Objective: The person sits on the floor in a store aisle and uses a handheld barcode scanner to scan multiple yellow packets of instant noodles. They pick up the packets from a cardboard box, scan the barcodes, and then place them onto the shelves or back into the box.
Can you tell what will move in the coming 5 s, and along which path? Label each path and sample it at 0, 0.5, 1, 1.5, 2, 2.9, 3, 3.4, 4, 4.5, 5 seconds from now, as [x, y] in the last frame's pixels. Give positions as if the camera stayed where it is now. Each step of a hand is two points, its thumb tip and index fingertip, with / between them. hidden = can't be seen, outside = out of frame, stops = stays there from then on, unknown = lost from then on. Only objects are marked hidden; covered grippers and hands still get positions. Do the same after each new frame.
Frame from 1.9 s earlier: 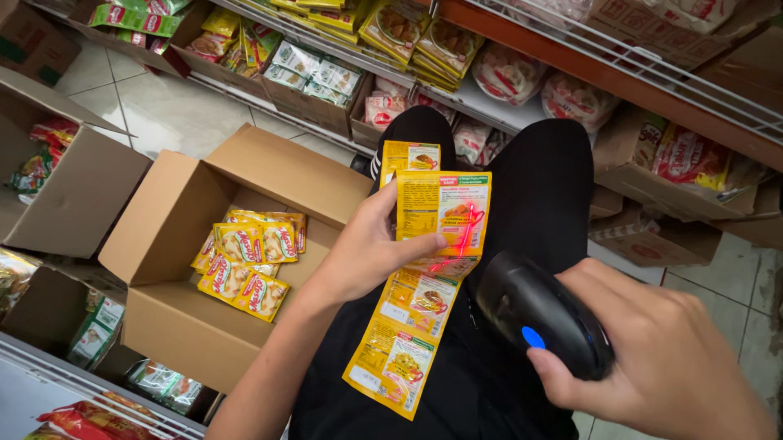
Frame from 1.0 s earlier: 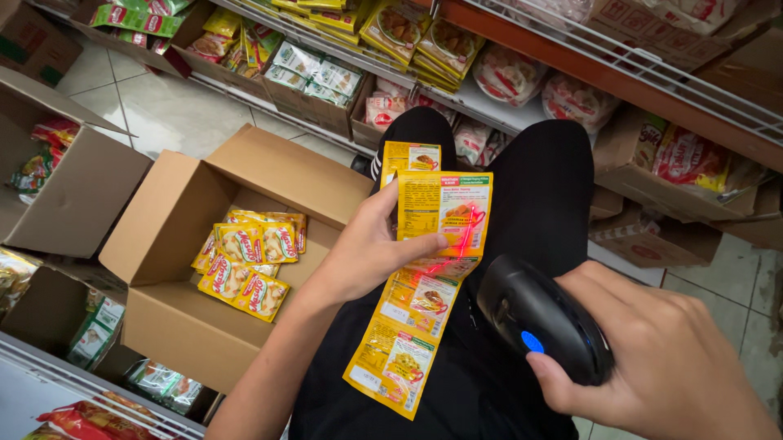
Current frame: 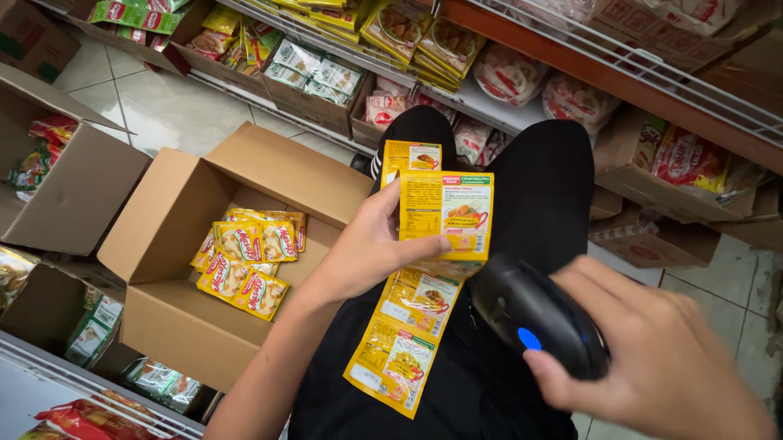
black handheld barcode scanner: [540, 318] [522, 244] [521, 246] [543, 307] [543, 314] [513, 245] [512, 244] [512, 298] [537, 305] [536, 318] [510, 306]
strip of yellow Masako sachets: [423, 269] [424, 279] [431, 259] [431, 253] [431, 247] [431, 224] [426, 214] [444, 213] [443, 215] [442, 210] [445, 216]
left hand: [447, 244]/[448, 189] [448, 261]/[457, 213] [447, 245]/[432, 178] [445, 231]/[429, 177] [443, 229]/[422, 167] [439, 244]/[430, 185] [438, 243]/[422, 180] [448, 253]/[420, 176] [449, 244]/[419, 171] [445, 241]/[415, 168] [437, 261]/[426, 160]
right hand: [539, 359]/[557, 293] [572, 237]/[504, 248] [522, 280]/[538, 255] [530, 344]/[568, 276] [530, 350]/[566, 287] [554, 246]/[507, 256] [550, 251]/[510, 257] [521, 348]/[526, 283] [534, 341]/[558, 274] [538, 359]/[556, 292] [532, 336]/[493, 286]

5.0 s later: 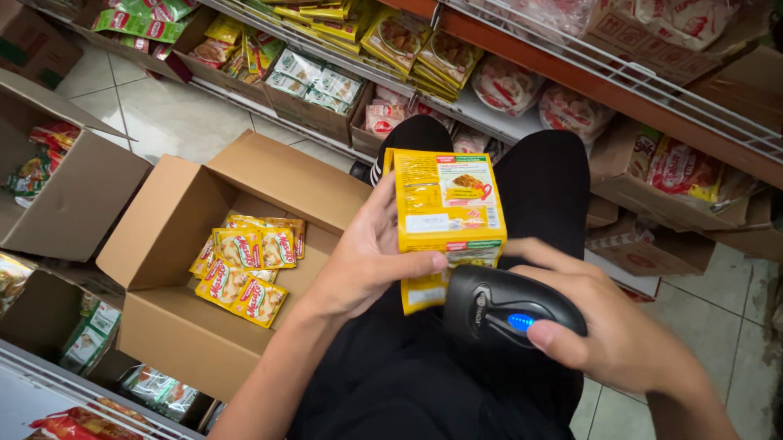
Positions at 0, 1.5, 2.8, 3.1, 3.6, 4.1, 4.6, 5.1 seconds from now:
black handheld barcode scanner: [511, 310] [510, 320] [525, 307] [527, 315] [530, 249] [524, 218] [563, 178] [577, 104]
strip of yellow Masako sachets: [447, 220] [446, 220] [437, 211] [436, 211] [438, 233] [448, 264] [454, 226] [461, 197]
left hand: [439, 265]/[427, 165] [443, 245]/[442, 195] [434, 234]/[429, 181] [435, 233]/[429, 182] [441, 269]/[434, 200] [410, 278]/[412, 281] [422, 198]/[430, 162] [449, 225]/[459, 207]
right hand: [534, 340]/[494, 290] [504, 362]/[525, 301] [518, 344]/[545, 292] [526, 355]/[537, 297] [566, 269]/[511, 256] [487, 255]/[494, 223] [522, 205]/[515, 180] [555, 115]/[544, 105]

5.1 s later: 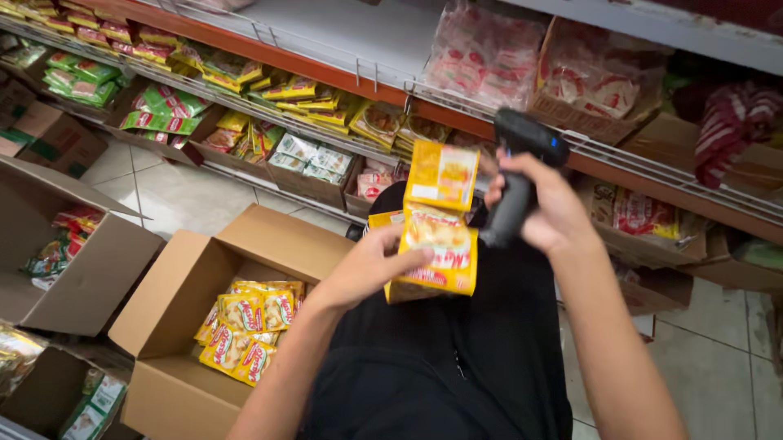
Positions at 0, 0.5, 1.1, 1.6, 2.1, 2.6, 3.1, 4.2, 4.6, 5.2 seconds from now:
black handheld barcode scanner: [524, 153] [535, 210] [591, 138] [683, 47] outside [632, 75] [630, 87] [512, 205] [526, 201] [539, 156]
strip of yellow Masako sachets: [438, 232] [463, 170] [480, 174] [490, 148] [514, 136] [485, 168] [485, 167] [452, 180] [444, 151] [469, 166]
left hand: [428, 255]/[438, 241] [430, 127]/[458, 124] [470, 174]/[473, 142] [526, 100]/[526, 43] [558, 24]/[562, 4] [512, 82]/[516, 78] [499, 81]/[498, 88] [454, 158]/[451, 137] [430, 112]/[410, 91] [441, 205]/[459, 180]
right hand: [507, 162]/[500, 155] [498, 226]/[502, 210] [546, 153]/[552, 136] [608, 74]/[626, 46] [646, 28]/outside [571, 102]/[590, 71] [565, 112]/[587, 83] [481, 213]/[486, 200] [490, 218]/[491, 205] [499, 162]/[507, 147]

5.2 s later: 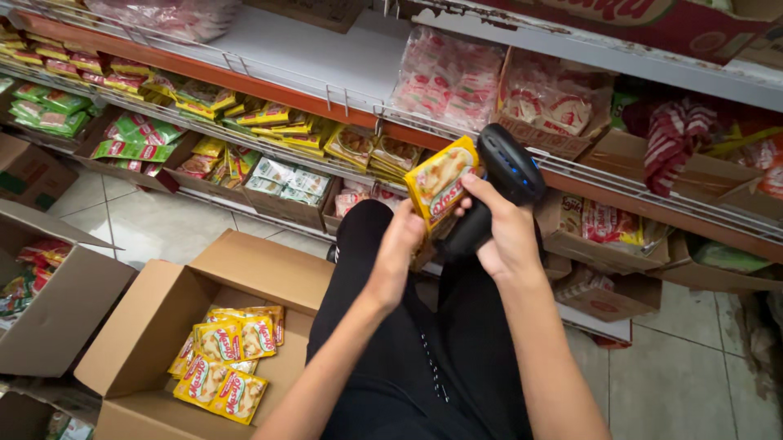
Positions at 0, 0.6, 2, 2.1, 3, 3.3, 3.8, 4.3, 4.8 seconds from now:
black handheld barcode scanner: [505, 174] [473, 251] [511, 206] [528, 196] outside outside hidden outside outside
strip of yellow Masako sachets: [440, 186] [437, 166] [451, 254] [460, 243] outside outside outside outside outside
left hand: [416, 224]/[432, 199] [425, 180]/[421, 158] [454, 218]/[427, 165] [456, 218]/[436, 162] outside outside outside outside outside
right hand: [469, 181]/[476, 166] [462, 228]/[453, 225] [478, 214]/[461, 205] [488, 206]/[472, 193] outside outside outside outside outside

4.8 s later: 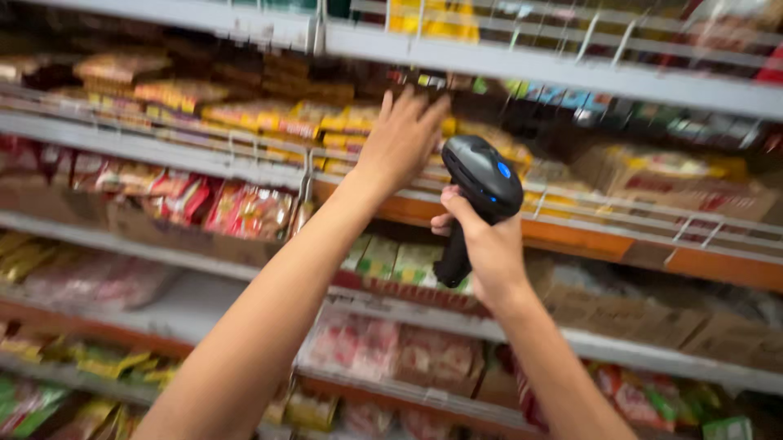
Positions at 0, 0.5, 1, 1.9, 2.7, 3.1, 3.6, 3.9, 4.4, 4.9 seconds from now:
black handheld barcode scanner: [480, 183] [299, 351] outside outside outside outside outside outside outside outside
left hand: [438, 136]/[446, 102] [276, 338]/[276, 319] outside outside outside outside outside outside outside outside
right hand: [448, 196]/[450, 187] [293, 399]/[289, 363] outside outside outside outside outside outside outside outside

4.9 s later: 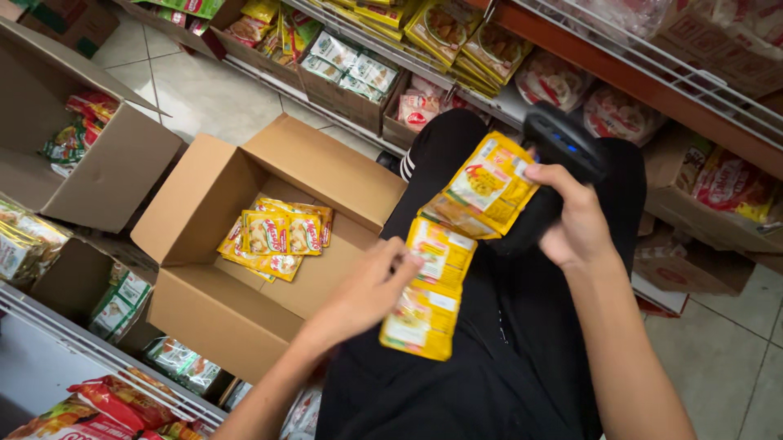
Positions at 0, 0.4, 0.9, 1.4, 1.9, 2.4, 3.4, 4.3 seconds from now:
black handheld barcode scanner: [560, 149] [536, 161] [563, 209] [543, 241] [537, 243] [565, 217] [564, 260] [559, 277]
strip of yellow Masako sachets: [450, 238] [448, 252] [462, 256] [479, 264] [474, 275] [492, 273] [516, 252] [598, 253]
left hand: [419, 269]/[408, 264] [459, 202]/[459, 190] [455, 194]/[452, 183] [468, 215]/[470, 184] [469, 218]/[463, 181] [477, 251]/[469, 187] [484, 228]/[479, 210] [497, 207]/[500, 180]
right hand: [534, 170]/[525, 152] [511, 197]/[507, 172] [601, 211]/[549, 219] [550, 258]/[555, 252] [546, 266]/[541, 250] [619, 208]/[531, 215] [565, 295]/[573, 261] [618, 283]/[525, 260]

